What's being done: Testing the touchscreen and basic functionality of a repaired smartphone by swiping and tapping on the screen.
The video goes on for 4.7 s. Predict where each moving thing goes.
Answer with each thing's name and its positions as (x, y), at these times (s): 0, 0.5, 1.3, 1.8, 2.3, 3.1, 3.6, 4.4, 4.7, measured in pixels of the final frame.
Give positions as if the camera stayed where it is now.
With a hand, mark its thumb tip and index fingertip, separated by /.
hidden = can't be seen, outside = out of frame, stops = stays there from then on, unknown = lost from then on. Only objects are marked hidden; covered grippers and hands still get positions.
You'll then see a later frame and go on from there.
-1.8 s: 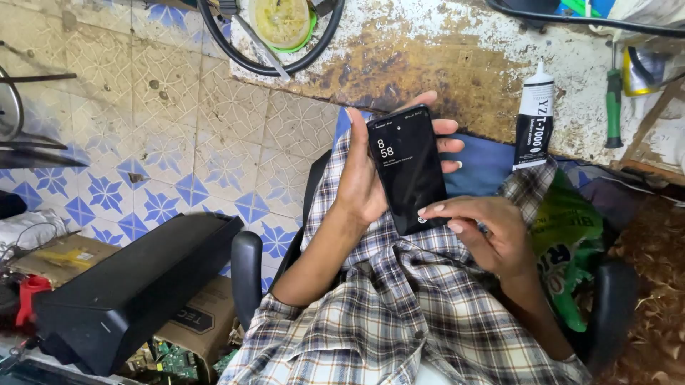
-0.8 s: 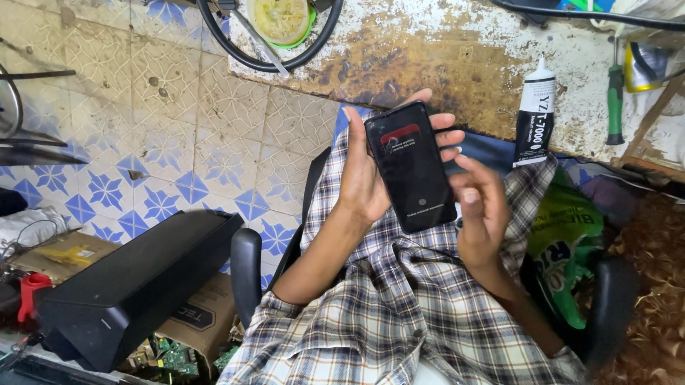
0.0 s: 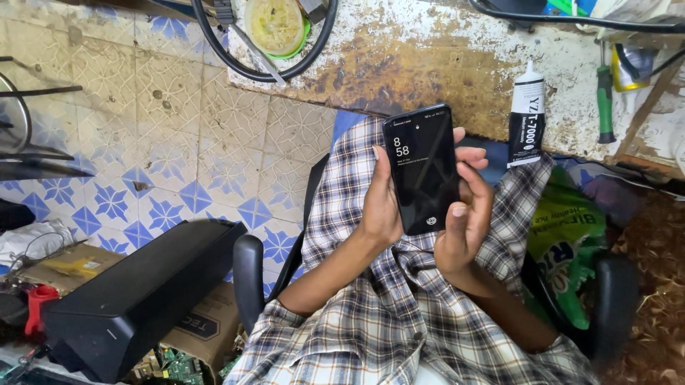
black smartphone: (424, 170) (415, 163) (420, 165) (409, 157) (407, 156) (407, 156) stops
left hand: (378, 148)/(461, 134) (367, 139)/(452, 125) (370, 132)/(458, 133) (361, 127)/(444, 122) (357, 126)/(441, 118) (358, 128)/(440, 119) (362, 128)/(440, 119) (364, 128)/(444, 120) (367, 128)/(446, 121)
right hand: (460, 207)/(463, 169) (496, 222)/(484, 197) (499, 198)/(490, 164) (466, 231)/(451, 212) (462, 233)/(438, 225) (454, 231)/(431, 215) (454, 223)/(435, 211) (456, 219)/(436, 210) (449, 216)/(432, 203)

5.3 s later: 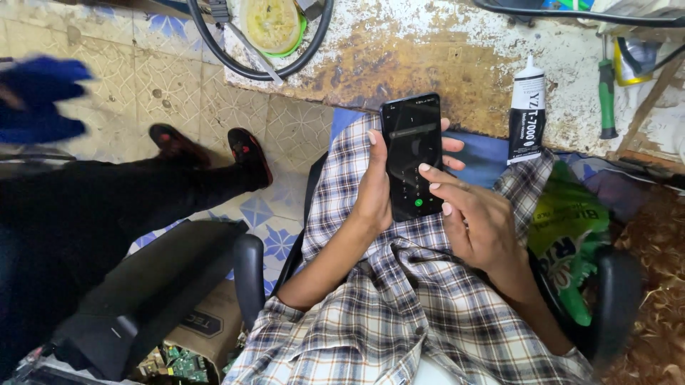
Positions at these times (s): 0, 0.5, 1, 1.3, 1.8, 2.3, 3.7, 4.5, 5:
black smartphone: (413, 158) (410, 159) (405, 156) (400, 155) (405, 158) (408, 158) (403, 154) stops
left hand: (370, 131)/(444, 121) (366, 130)/(441, 121) (356, 130)/(437, 120) (350, 130)/(431, 117) (357, 133)/(436, 120) (360, 131)/(442, 121) (355, 127)/(436, 116) stops
right hand: (441, 201)/(424, 181) (434, 215)/(414, 197) (452, 205)/(432, 188) (447, 224)/(425, 211) (434, 228)/(413, 215) (447, 215)/(429, 197) (459, 234)/(438, 231) (453, 240)/(430, 236) (463, 236)/(442, 234)

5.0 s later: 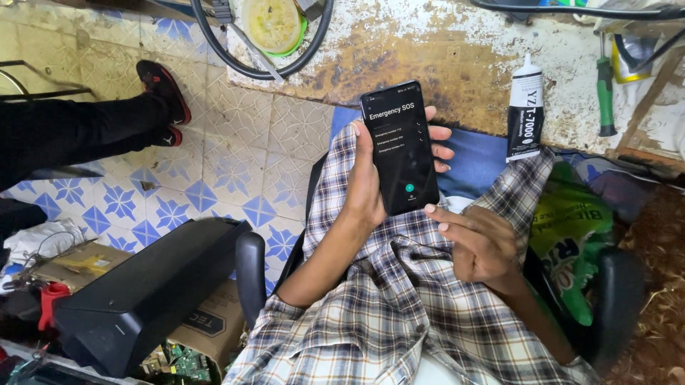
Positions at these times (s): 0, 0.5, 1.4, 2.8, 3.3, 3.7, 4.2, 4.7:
black smartphone: (400, 149) (402, 148) (424, 170) (405, 153) (406, 163) (412, 171) stops
left hand: (354, 123)/(433, 111) (355, 121)/(436, 111) (382, 152)/(416, 148) (413, 152)/(439, 115) (415, 159)/(445, 128) (418, 168)/(447, 137) (412, 162)/(440, 133) (419, 161)/(429, 131)
right hand: (460, 230)/(439, 228) (437, 234)/(412, 231) (443, 190)/(430, 163) (463, 192)/(445, 181) (444, 198)/(434, 195) (446, 181)/(437, 194) (443, 186)/(431, 184) (444, 166)/(435, 163)

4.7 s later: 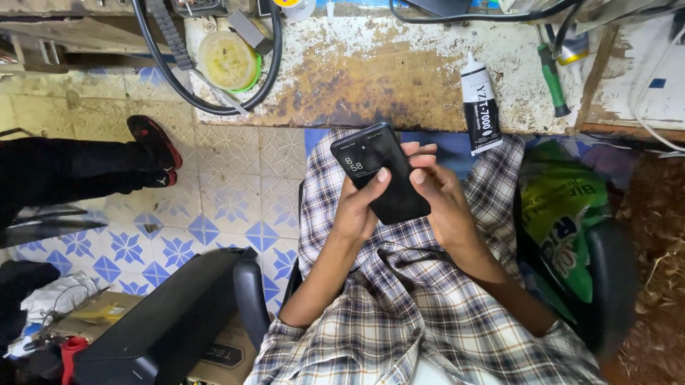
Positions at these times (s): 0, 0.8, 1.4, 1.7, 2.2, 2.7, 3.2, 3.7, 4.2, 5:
black smartphone: (382, 174) (383, 171) (351, 160) (357, 162) (360, 162) (346, 158) (364, 164) (362, 167) (367, 177) (372, 189)
left hand: (386, 168)/(393, 138) (391, 157)/(411, 135) (342, 152)/(368, 127) (345, 152)/(376, 126) (356, 148)/(383, 122) (335, 140)/(360, 113) (358, 146)/(389, 122) (360, 151)/(391, 125) (374, 158)/(402, 137) (385, 172)/(395, 154)
right hand: (414, 169)/(406, 167) (413, 174)/(395, 167) (422, 197)/(408, 203) (428, 226)/(417, 196) (413, 221)/(405, 178) (416, 230)/(410, 195) (430, 231)/(424, 193) (415, 233)/(413, 188) (398, 240)/(404, 175) (390, 245)/(404, 166)

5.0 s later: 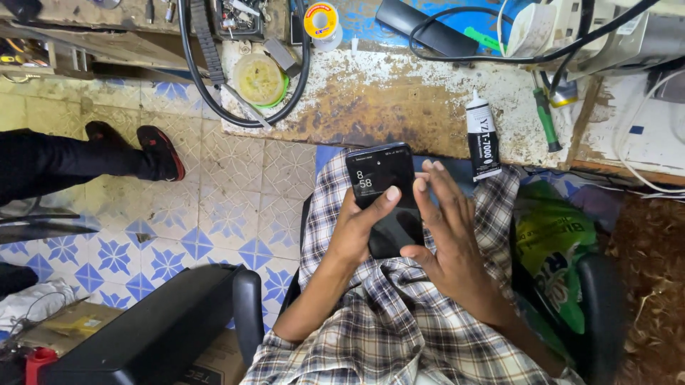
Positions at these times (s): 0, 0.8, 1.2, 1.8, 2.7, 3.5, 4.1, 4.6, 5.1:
black smartphone: (385, 201) (403, 204) (382, 191) (386, 188) (397, 209) (405, 260) (399, 245) (409, 253) (406, 252)
left hand: (399, 186)/(407, 172) (426, 185)/(435, 189) (395, 168)/(409, 163) (402, 164)/(412, 162) (409, 185)/(419, 191) (442, 260)/(452, 264) (421, 243)/(444, 235) (426, 249)/(453, 232) (423, 246)/(448, 227)
right hand: (399, 254)/(416, 182) (399, 232)/(421, 162) (396, 248)/(413, 183) (393, 241)/(408, 178) (406, 236)/(430, 165) (459, 233)/(425, 192) (438, 228)/(431, 193) (450, 264)/(430, 199) (440, 259)/(412, 191)

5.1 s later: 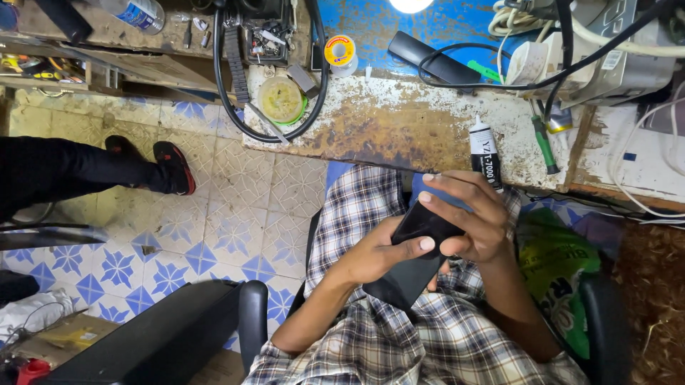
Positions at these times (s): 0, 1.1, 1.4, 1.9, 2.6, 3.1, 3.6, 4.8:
black smartphone: (413, 255) (423, 254) (422, 254) (426, 254) (426, 267) (418, 261) (376, 209) (387, 213)
left hand: (429, 249)/(452, 232) (436, 260)/(455, 246) (437, 263)/(456, 251) (440, 257)/(436, 263) (439, 270)/(429, 280) (431, 251)/(426, 259) (342, 206)/(369, 149) (333, 187)/(385, 153)
right hand: (445, 260)/(419, 198) (446, 251)/(469, 227) (469, 233)/(456, 219) (426, 218)/(416, 229) (414, 253)/(420, 256) (435, 224)/(428, 233) (444, 218)/(424, 209) (426, 223)/(411, 224)

